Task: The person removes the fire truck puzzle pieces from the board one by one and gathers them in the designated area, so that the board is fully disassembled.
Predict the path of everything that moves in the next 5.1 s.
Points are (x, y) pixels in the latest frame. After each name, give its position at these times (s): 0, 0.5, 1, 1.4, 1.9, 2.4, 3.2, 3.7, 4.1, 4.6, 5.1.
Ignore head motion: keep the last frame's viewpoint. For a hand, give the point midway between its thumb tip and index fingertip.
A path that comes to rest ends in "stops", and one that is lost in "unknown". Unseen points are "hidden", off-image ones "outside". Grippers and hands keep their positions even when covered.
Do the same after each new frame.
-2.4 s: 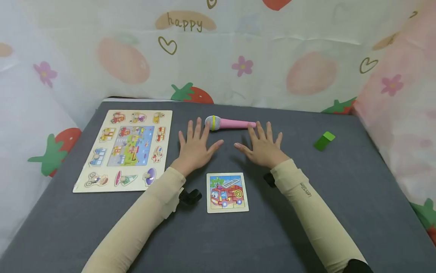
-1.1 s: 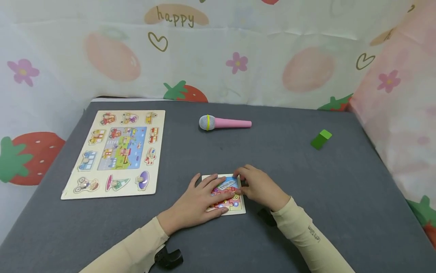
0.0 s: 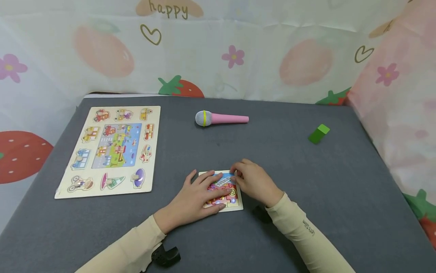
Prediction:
blue corner puzzle piece with ladder tip: (229, 178) (229, 178) (230, 178) (230, 177) (261, 171) (288, 168) stops
right hand: (229, 173) (228, 173) (228, 172) (229, 170) (259, 164) (283, 162) (282, 160) (235, 182) (230, 187) stops

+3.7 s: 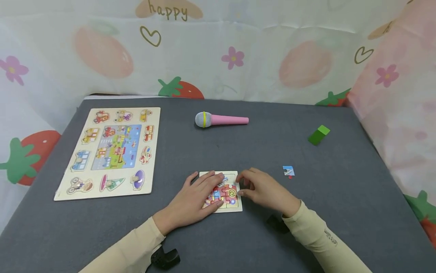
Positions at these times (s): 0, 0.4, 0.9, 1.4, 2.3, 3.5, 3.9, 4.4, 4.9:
red puzzle piece with yellow hose reel: (231, 192) (231, 192) (231, 191) (231, 192) (230, 191) (239, 182) (284, 180) (293, 188) (292, 187)
left hand: (220, 186) (221, 188) (225, 206) (224, 204) unknown
right hand: (235, 184) (230, 188) (230, 188) (232, 187) (231, 183) (240, 175) (280, 173) (288, 179) (285, 182)

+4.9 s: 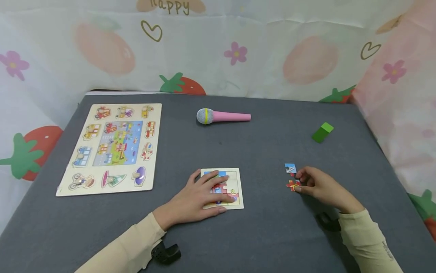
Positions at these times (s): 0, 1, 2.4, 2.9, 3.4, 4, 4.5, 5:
corner puzzle piece with truck wheel: (235, 201) (235, 201) (232, 200) (233, 199) (233, 198) (233, 199) (271, 199) (300, 203)
left hand: (225, 200) (224, 193) (223, 187) (223, 187) (222, 188) (223, 186) (222, 189) (222, 190)
right hand: (287, 180) (241, 194) (233, 194) (233, 193) (233, 194) (233, 193) (268, 191) (294, 195)

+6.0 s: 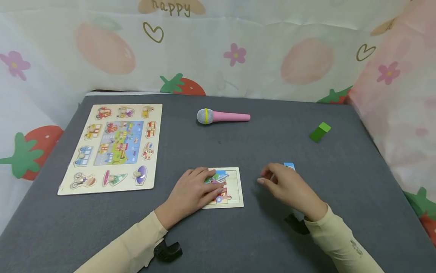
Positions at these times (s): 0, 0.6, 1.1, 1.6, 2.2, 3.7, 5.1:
blue edge puzzle piece with green tab: (220, 174) (220, 174) (220, 174) (220, 174) (219, 174) (271, 165) hidden
left hand: (220, 185) (218, 185) (218, 184) (216, 185) (216, 185) (219, 185) (213, 175)
right hand: (255, 178) (224, 175) (223, 175) (223, 172) (223, 170) (269, 160) (235, 167)

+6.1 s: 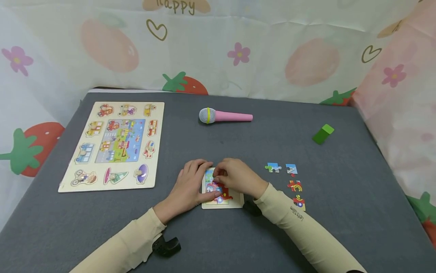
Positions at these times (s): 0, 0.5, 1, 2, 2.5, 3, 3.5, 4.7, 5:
corner puzzle piece with green tree: (209, 175) (209, 175) (209, 175) (210, 176) (210, 175) (213, 174) (251, 164) (257, 167) (257, 167)
right hand: (213, 176) (212, 173) (212, 173) (210, 173) (210, 172) (214, 171) (249, 162) (260, 156) (236, 169)

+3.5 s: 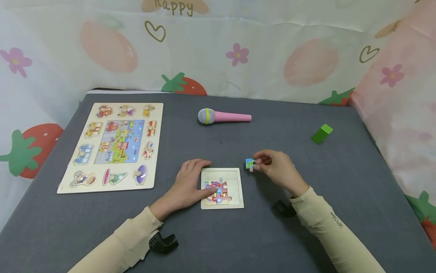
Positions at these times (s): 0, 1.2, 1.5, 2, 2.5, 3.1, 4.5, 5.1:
red and blue truck body puzzle piece: (222, 187) (222, 187) (222, 187) (222, 187) (220, 187) (221, 187) (255, 181) (277, 185)
left hand: (212, 173) (212, 174) (213, 175) (214, 176) (218, 180) stops
right hand: (248, 162) (259, 156) (235, 169) (221, 180) (218, 182) (219, 178) (250, 169) (271, 176)

